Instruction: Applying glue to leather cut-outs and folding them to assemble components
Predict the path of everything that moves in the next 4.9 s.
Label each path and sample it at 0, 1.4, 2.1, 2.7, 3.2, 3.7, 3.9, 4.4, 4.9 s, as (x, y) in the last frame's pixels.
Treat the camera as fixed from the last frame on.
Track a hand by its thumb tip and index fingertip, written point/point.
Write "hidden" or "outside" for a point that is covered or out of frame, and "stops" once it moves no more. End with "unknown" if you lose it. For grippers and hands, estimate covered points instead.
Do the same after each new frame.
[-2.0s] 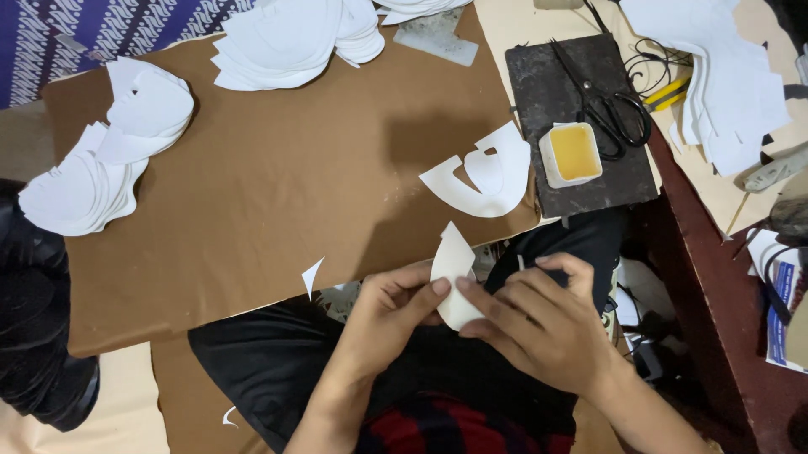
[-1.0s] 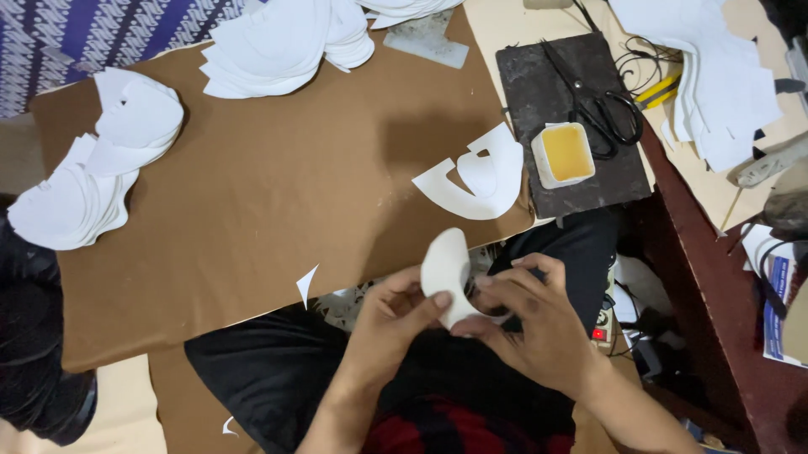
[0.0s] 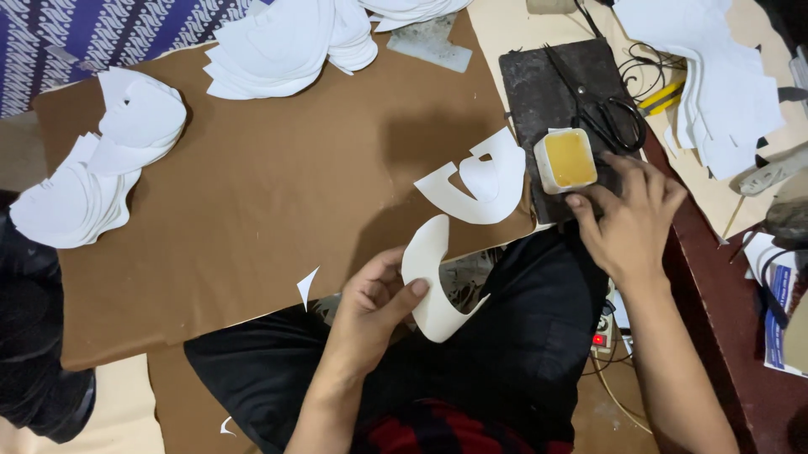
white U-shaped leather cut-out: (424, 267) (434, 265) (431, 267) (432, 256) (425, 252) (423, 249) (426, 247) (428, 250) (430, 240)
left hand: (424, 284)/(423, 250) (431, 285)/(436, 263) (433, 288)/(443, 266) (439, 304)/(444, 265) (430, 290)/(435, 263) (432, 297)/(441, 272) (432, 297)/(442, 275) (431, 281)/(426, 267) (429, 283)/(431, 259)
right hand: (572, 196)/(583, 193) (460, 314)/(457, 279) (486, 339)/(445, 291) (459, 323)/(447, 277) (460, 334)/(449, 314) (464, 322)/(446, 292) (461, 329)/(445, 290) (468, 310)/(462, 278) (443, 290)/(441, 260)

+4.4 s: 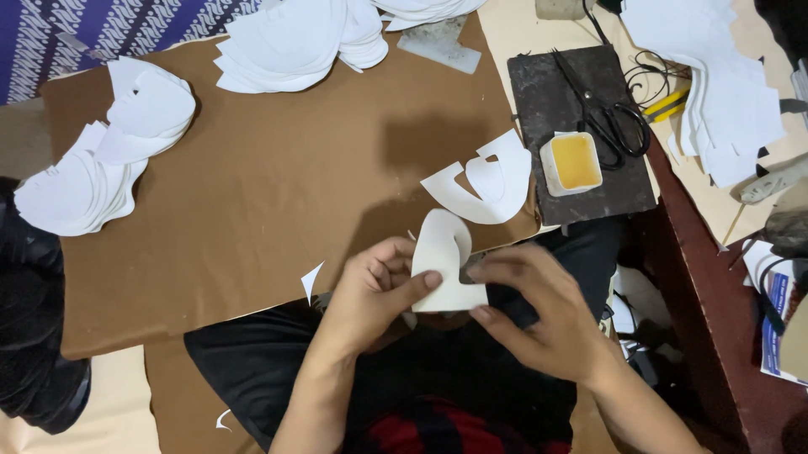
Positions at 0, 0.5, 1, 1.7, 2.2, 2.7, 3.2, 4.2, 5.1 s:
white U-shaped leather cut-out: (438, 246) (439, 236) (447, 254) (446, 263) (449, 256) (436, 275) (483, 216) (480, 118) (490, 104)
left hand: (440, 277)/(435, 263) (437, 279)/(439, 256) (428, 281)/(443, 263) (427, 289)/(439, 263) (428, 281)/(441, 255) (419, 297)/(434, 279) (388, 228)/(424, 283) (453, 108)/(429, 81) (451, 191)/(434, 179)
right hand: (477, 306)/(472, 274) (452, 286)/(452, 256) (466, 347)/(448, 301) (506, 386)/(465, 318) (477, 376)/(447, 317) (512, 329)/(510, 255) (503, 217)/(541, 140) (523, 104)/(562, 17) (549, 184)/(571, 164)

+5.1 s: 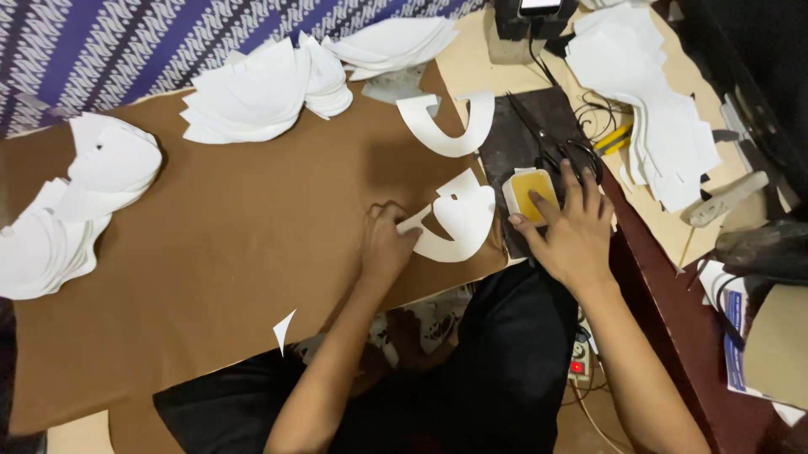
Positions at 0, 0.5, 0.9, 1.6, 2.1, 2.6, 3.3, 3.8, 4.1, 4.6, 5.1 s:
white U-shaped leather cut-out: (447, 251) (404, 270) (398, 283) (436, 303) (428, 294) (430, 289) (426, 293) (421, 324) (417, 324) (420, 325) (412, 311)
left hand: (421, 230)/(404, 219) (374, 244)/(373, 241) (373, 258)/(379, 255) (421, 268)/(424, 258) (419, 262)/(421, 251) (421, 262)/(423, 251) (423, 268)/(428, 257) (412, 269)/(419, 266) (398, 262)/(409, 258) (402, 266)/(415, 265) (390, 255)/(405, 246)
right hand: (512, 221)/(531, 201) (522, 239)/(536, 225) (518, 253)/(544, 227) (469, 296)/(436, 260) (452, 304)/(432, 255) (453, 309)/(425, 269) (441, 272)/(447, 228) (442, 291)/(419, 266) (446, 308)/(424, 286) (436, 305)/(419, 268) (433, 312)/(434, 270)

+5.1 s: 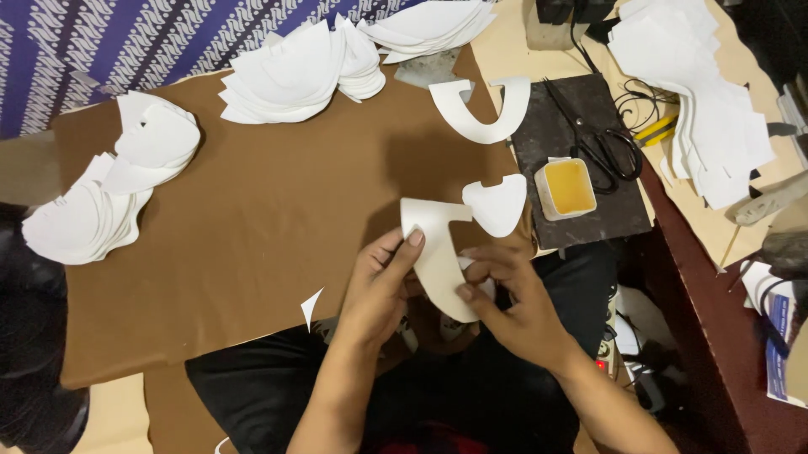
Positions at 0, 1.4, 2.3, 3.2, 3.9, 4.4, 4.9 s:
white U-shaped leather cut-out: (446, 288) (453, 286) (452, 274) (444, 282) (441, 279) (421, 245) (425, 252)
left hand: (423, 234)/(437, 227) (454, 275)/(452, 252) (453, 274)/(454, 264) (449, 260)/(455, 262) (435, 259)/(454, 266) (424, 265)/(422, 241) (427, 274)/(428, 244)
right hand: (464, 293)/(466, 251) (466, 287)/(462, 242) (463, 299)/(455, 269) (454, 296)/(463, 286) (465, 314)/(455, 296) (518, 262)/(550, 217) (569, 213)/(576, 192)

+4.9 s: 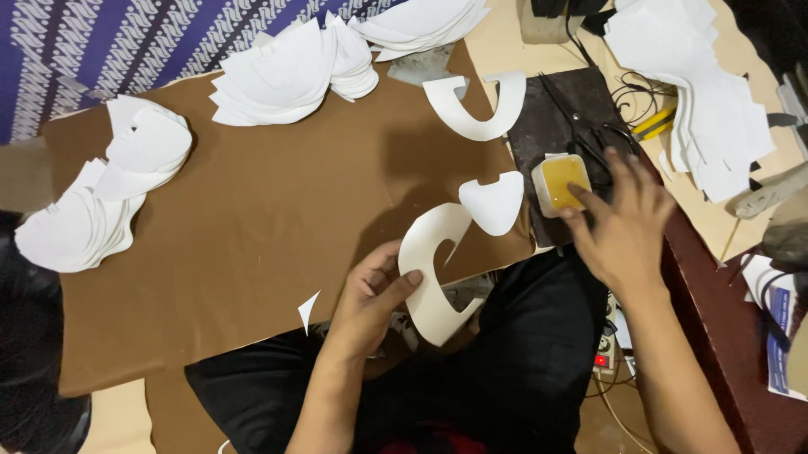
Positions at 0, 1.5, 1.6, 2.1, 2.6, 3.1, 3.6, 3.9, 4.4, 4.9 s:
white U-shaped leather cut-out: (418, 252) (430, 253) (434, 254) (437, 262) (435, 255) (428, 248) (429, 243) (440, 253) (439, 255) (447, 261)
left hand: (420, 275)/(421, 244) (431, 262)/(438, 241) (431, 261)/(437, 253) (444, 281)/(446, 261) (452, 287)/(449, 253) (435, 272)/(437, 244) (439, 275)/(440, 246) (436, 275)/(450, 258) (432, 291)/(436, 289) (432, 293)/(434, 298)
right hand: (564, 209)/(572, 187) (471, 319)/(455, 290) (461, 301)/(457, 273) (466, 316)/(462, 262) (456, 306)/(452, 267) (458, 312)/(450, 290) (456, 321)/(452, 294) (467, 308)/(454, 290) (452, 317)/(444, 279) (471, 344)/(449, 302)

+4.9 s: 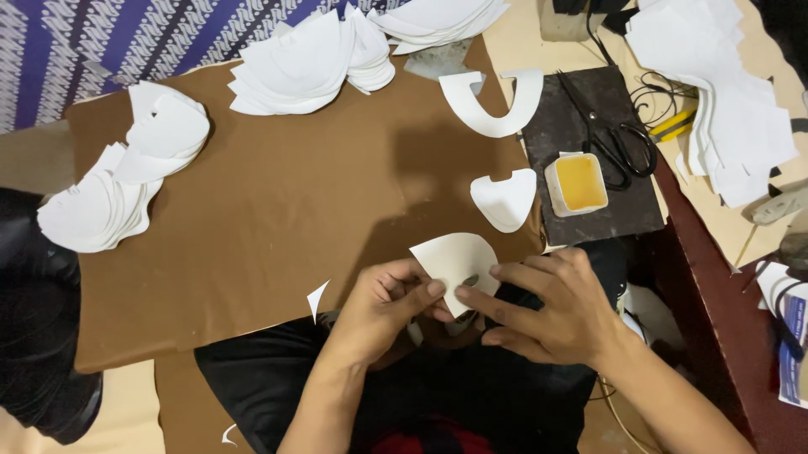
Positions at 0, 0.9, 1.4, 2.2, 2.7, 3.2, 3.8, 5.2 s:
white U-shaped leather cut-out: (460, 255) (486, 254) (413, 200) (397, 157) stops
left hand: (445, 285)/(446, 291) (420, 253)/(464, 283) (383, 184)/(366, 172) (367, 144)/(344, 133) (475, 196)/(464, 185) (499, 198)/(478, 159) (583, 218)/(556, 155) (564, 235)/(543, 158)
right hand: (482, 338)/(461, 295) (502, 224)/(544, 150) (455, 163)/(486, 111) (432, 127)/(455, 82) (555, 207)/(581, 188) (584, 190)/(621, 161) (601, 221)/(597, 178) (605, 216)/(640, 174)

